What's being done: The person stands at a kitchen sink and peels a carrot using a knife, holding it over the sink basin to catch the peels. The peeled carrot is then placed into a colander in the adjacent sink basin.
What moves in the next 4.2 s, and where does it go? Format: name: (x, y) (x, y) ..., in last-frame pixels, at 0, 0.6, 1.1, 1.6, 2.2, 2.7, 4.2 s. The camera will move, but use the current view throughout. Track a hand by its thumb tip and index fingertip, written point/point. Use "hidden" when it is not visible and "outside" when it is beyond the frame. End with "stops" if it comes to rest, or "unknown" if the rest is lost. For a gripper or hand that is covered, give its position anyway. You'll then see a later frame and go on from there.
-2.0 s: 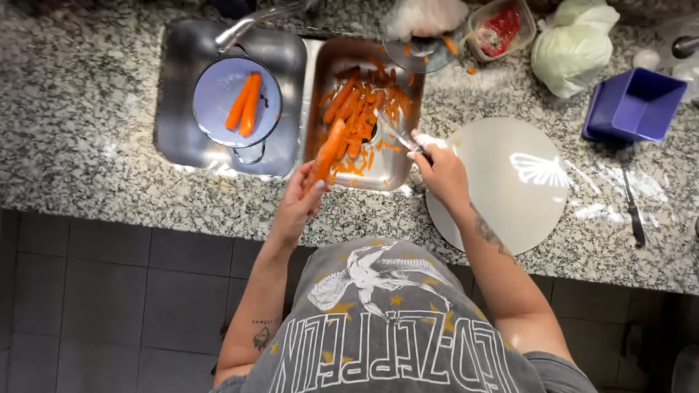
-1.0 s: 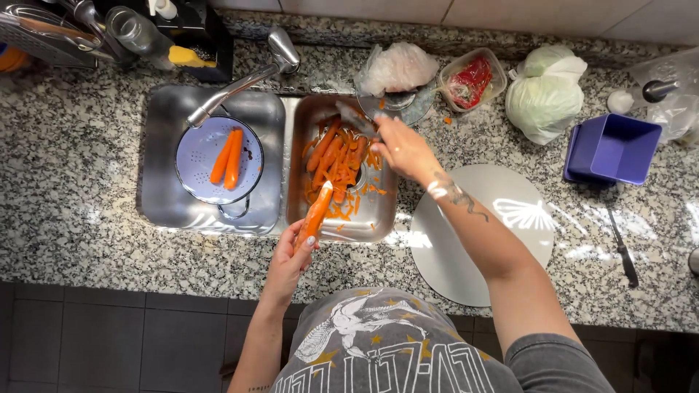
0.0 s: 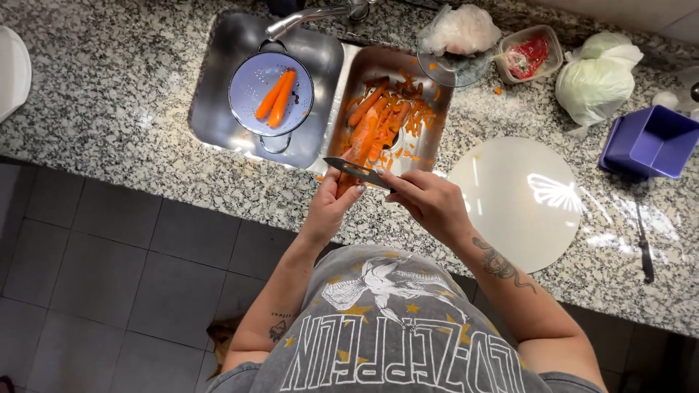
black-handled paring knife: (366, 175) (382, 164) (407, 120) (422, 112) (416, 125) (418, 114) (415, 108)
left hand: (363, 187)/(357, 157) (362, 197)/(355, 156) (365, 187)/(358, 152) (362, 179)/(355, 149) (359, 178)/(349, 142) (365, 183)/(360, 161) (356, 183)/(350, 159)
right hand: (390, 195)/(383, 173) (405, 189)/(398, 167) (425, 147)/(425, 127) (435, 137)/(434, 119) (427, 143)/(427, 127) (431, 141)/(429, 118) (431, 135)/(428, 115)

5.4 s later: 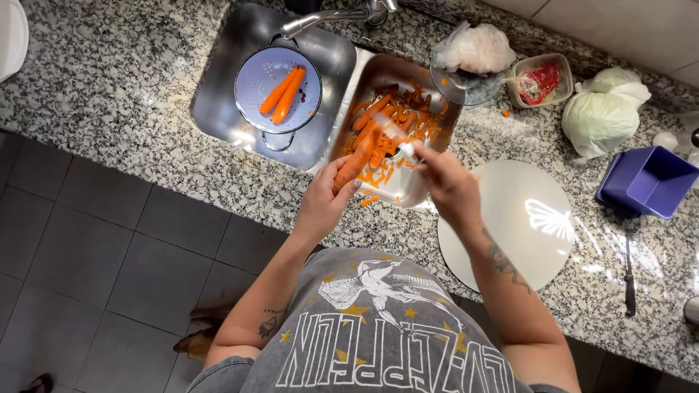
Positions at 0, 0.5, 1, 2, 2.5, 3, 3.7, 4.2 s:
black-handled paring knife: (400, 141) (407, 130) (393, 139) (387, 144) (423, 124) (408, 147) (406, 144) (423, 136)
thick orange carrot: (356, 159) (363, 166) (361, 164) (351, 164) (355, 159) (372, 174) (368, 162) (340, 146)
left hand: (361, 182)/(351, 160) (359, 191)/(354, 170) (355, 186)/(350, 164) (347, 183)/(343, 168) (344, 179)/(340, 160) (367, 186)/(365, 168) (366, 176)/(362, 158) (327, 140)/(343, 140)
right hand: (419, 168)/(418, 147) (421, 157)/(421, 140) (414, 163)/(408, 145) (406, 171)/(403, 151) (435, 152)/(434, 145) (406, 150)/(400, 169) (378, 164)/(395, 134) (420, 164)/(422, 151)

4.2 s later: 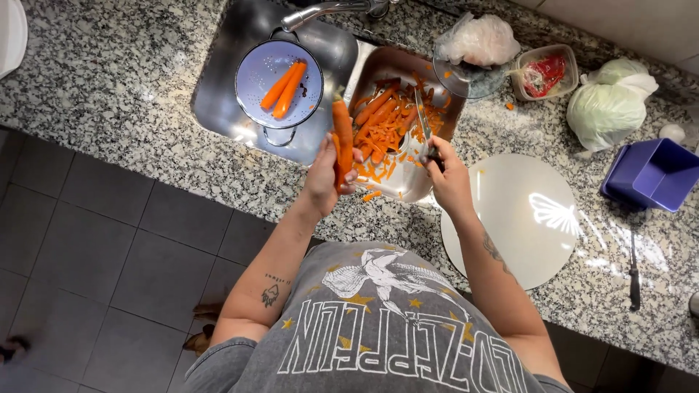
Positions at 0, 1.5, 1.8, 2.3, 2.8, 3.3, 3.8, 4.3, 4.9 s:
black-handled paring knife: (426, 129) (383, 148) (357, 137) (423, 122) (387, 171) (403, 149) (411, 116) (420, 133) (387, 158)
thick orange carrot: (343, 139) (373, 142) (350, 126) (345, 159) (376, 163) (375, 169) (387, 170) (381, 167) (369, 159)
left hand: (330, 133)/(346, 133) (369, 176)/(366, 151) (347, 152)/(345, 140) (346, 180)/(342, 168) (371, 186)/(371, 172) (375, 185)/(374, 169) (381, 192)/(381, 169) (379, 188)/(379, 172) (372, 178)/(375, 169)
right hand: (423, 157)/(425, 144) (410, 164)/(398, 144) (379, 158)/(371, 137) (434, 146)/(433, 125) (417, 188)/(403, 174) (429, 171)/(418, 155) (412, 144)/(406, 128) (443, 157)/(433, 141) (412, 174)/(402, 160)

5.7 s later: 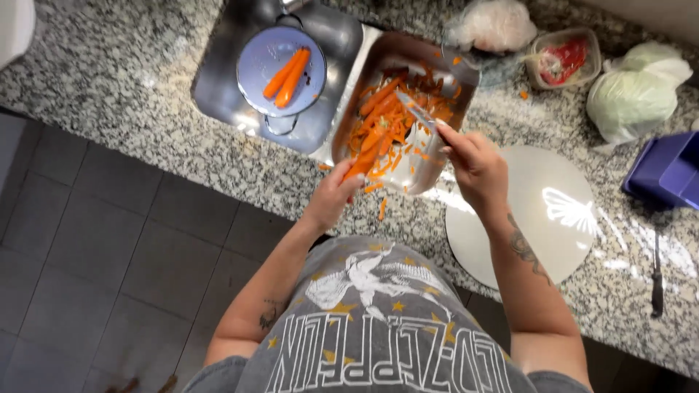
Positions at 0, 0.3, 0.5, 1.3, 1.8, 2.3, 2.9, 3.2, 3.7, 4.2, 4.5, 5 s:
black-handled paring knife: (425, 119) (429, 115) (419, 129) (432, 117) (435, 108) (389, 150) (440, 104) (379, 156) (370, 166) (388, 145) (376, 163) (404, 135)
thick orange carrot: (368, 156) (375, 160) (369, 159) (372, 158) (372, 155) (361, 166) (361, 165) (364, 159) (360, 156) (353, 162) (358, 155) (359, 157)
left hand: (363, 177)/(366, 164) (368, 186)/(372, 165) (367, 185)/(370, 164) (360, 178)/(369, 160) (361, 176)/(372, 157) (350, 164)/(370, 170) (345, 163)/(368, 163) (350, 157)/(369, 153) (341, 157)/(367, 159) (342, 151)/(362, 141) (343, 154)/(363, 154) (344, 151)/(363, 158)
right hand: (444, 148)/(440, 126) (455, 142)/(445, 122) (440, 158)/(435, 137) (453, 144)/(446, 124) (450, 136)/(448, 114) (412, 175)/(399, 155) (456, 133)/(453, 111) (407, 178)/(397, 161) (402, 186)/(389, 170) (414, 173)/(405, 155) (401, 181)/(386, 163) (421, 168)/(419, 144)

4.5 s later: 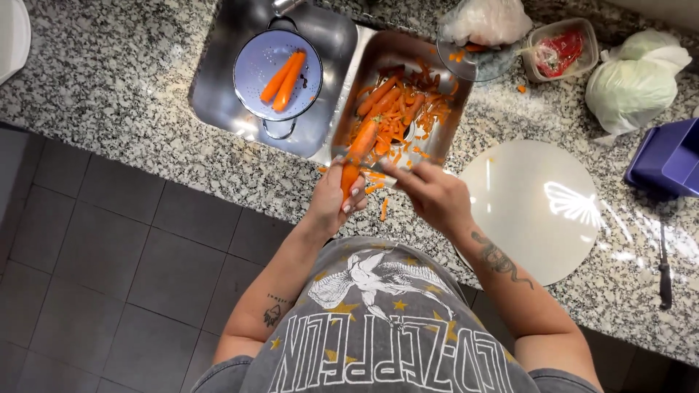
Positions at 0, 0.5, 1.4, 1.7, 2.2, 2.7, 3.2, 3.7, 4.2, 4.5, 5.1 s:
black-handled paring knife: (375, 166) (401, 137) (375, 163) (416, 109) (406, 127) (427, 107) (429, 120) (433, 120) (397, 147) (400, 147) (411, 139)
thick orange carrot: (356, 158) (357, 161) (359, 168) (358, 173) (361, 171) (367, 177) (371, 177) (373, 174) (381, 183) (380, 184) (371, 170)
left hand: (341, 159)/(362, 158) (342, 156)/(361, 161) (345, 161)/(370, 163) (345, 161)/(375, 166) (349, 162)/(381, 165) (355, 163)/(376, 165) (367, 172)/(380, 174) (366, 175)/(377, 175) (376, 187)/(387, 188) (380, 185)/(387, 186) (377, 176)/(366, 161)
right hand: (400, 183)/(384, 165) (420, 169)/(416, 146) (402, 188)/(391, 168) (438, 138)/(430, 116) (424, 155)/(416, 134) (442, 138)/(442, 115) (446, 153)/(438, 134) (443, 151)/(444, 136) (399, 173)/(400, 169) (402, 171)/(398, 178) (400, 142)/(409, 145)

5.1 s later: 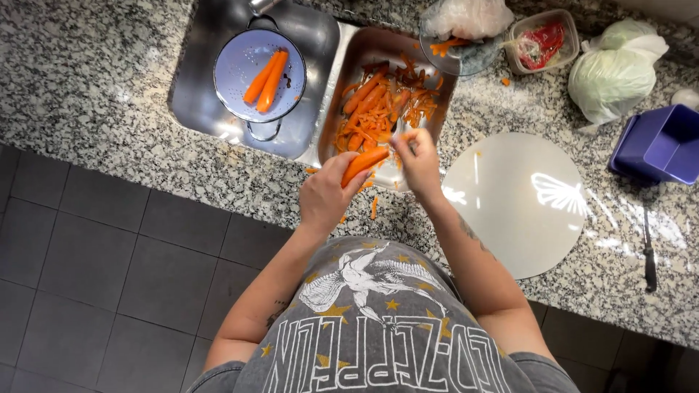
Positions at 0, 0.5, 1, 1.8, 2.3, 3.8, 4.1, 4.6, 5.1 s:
black-handled paring knife: (401, 133) (403, 184) (489, 91) (427, 125) (439, 135) (422, 96) (398, 124) (420, 99) (435, 84)
thick orange carrot: (362, 167) (361, 206) (381, 104) (369, 111) (271, 51) (252, 71) stops
long orange carrot: (362, 93) (362, 93) (362, 93) (362, 93) (362, 93) (363, 138) (347, 130) (358, 143) (358, 140)
left hand: (368, 173)/(356, 158) (358, 206)/(356, 221) (363, 120)/(371, 131) (353, 120)/(363, 118) (288, 84)/(268, 55) (362, 177)/(354, 154) (355, 171)/(347, 153) (353, 186)/(351, 159) (347, 186)/(349, 159)
right hand: (389, 137)/(399, 140) (397, 200)/(399, 208) (496, 113)/(510, 87) (409, 162)/(424, 153) (433, 164)/(440, 143) (447, 122)/(435, 107) (426, 152)/(414, 136) (442, 129)/(433, 112) (456, 115)/(451, 97)

